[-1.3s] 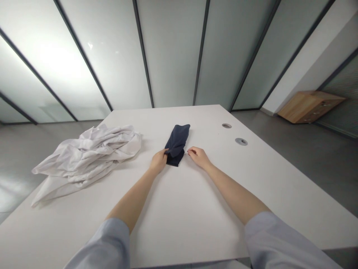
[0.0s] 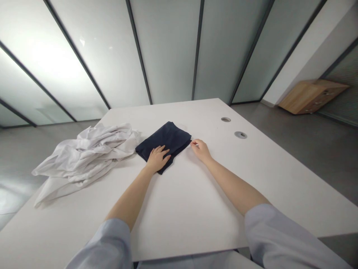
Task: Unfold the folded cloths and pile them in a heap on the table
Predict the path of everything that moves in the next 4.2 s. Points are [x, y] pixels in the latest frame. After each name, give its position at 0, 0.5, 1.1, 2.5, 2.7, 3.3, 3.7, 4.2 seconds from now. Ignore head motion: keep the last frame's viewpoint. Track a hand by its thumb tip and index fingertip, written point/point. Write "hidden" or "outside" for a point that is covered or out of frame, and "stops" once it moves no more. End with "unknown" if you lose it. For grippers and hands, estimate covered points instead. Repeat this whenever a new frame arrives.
navy blue cloth: [164, 143] [172, 150] [184, 151] [183, 151] [183, 150] [189, 148] [181, 156] [177, 150]
left hand: [169, 156]/[169, 151] [152, 141]/[158, 141] [149, 143]/[145, 139] [166, 159]/[175, 151] [164, 155]/[171, 148] [165, 155]/[165, 157] [175, 165]/[179, 146] [169, 157]/[173, 149]
right hand: [191, 144]/[189, 146] [180, 156]/[178, 148] [203, 143]/[204, 138] [190, 144]/[186, 143] [191, 143]/[188, 142] [204, 137]/[206, 136] [180, 154]/[185, 161] [210, 135]/[207, 142]

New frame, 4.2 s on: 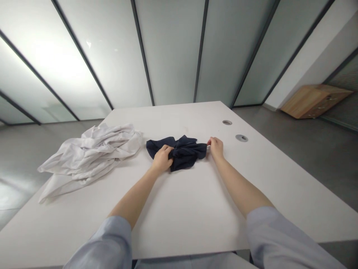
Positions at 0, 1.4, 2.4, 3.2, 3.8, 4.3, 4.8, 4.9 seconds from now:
navy blue cloth: [178, 152] [97, 143] stops
left hand: [170, 158]/[175, 150] [165, 151]/[166, 144] [171, 154]/[164, 145] unknown
right hand: [211, 138]/[208, 144] [205, 140]/[204, 146] [187, 151]/[191, 142] unknown

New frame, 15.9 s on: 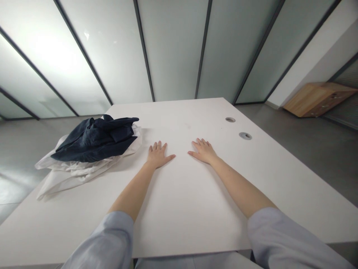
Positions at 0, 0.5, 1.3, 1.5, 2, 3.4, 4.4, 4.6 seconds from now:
navy blue cloth: [96, 139] [96, 139] [96, 139] [96, 139] [96, 139] [198, 135] [188, 141] [185, 141]
right hand: [188, 153]/[192, 143] [189, 152]/[192, 144] [192, 150]/[193, 145] [197, 145]/[194, 145] [197, 144]/[194, 146] [203, 141]/[203, 137] [199, 146]/[202, 142] [193, 154]/[194, 152]

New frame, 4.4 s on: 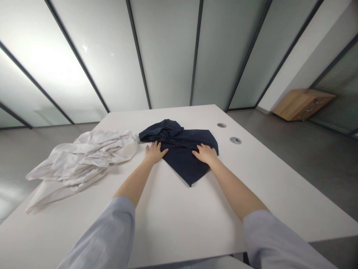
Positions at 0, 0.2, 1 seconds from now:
navy blue cloth: [182, 146] [179, 147] [175, 155]
right hand: [193, 152]/[196, 148] [187, 160]/[188, 157] [188, 158]/[189, 155]

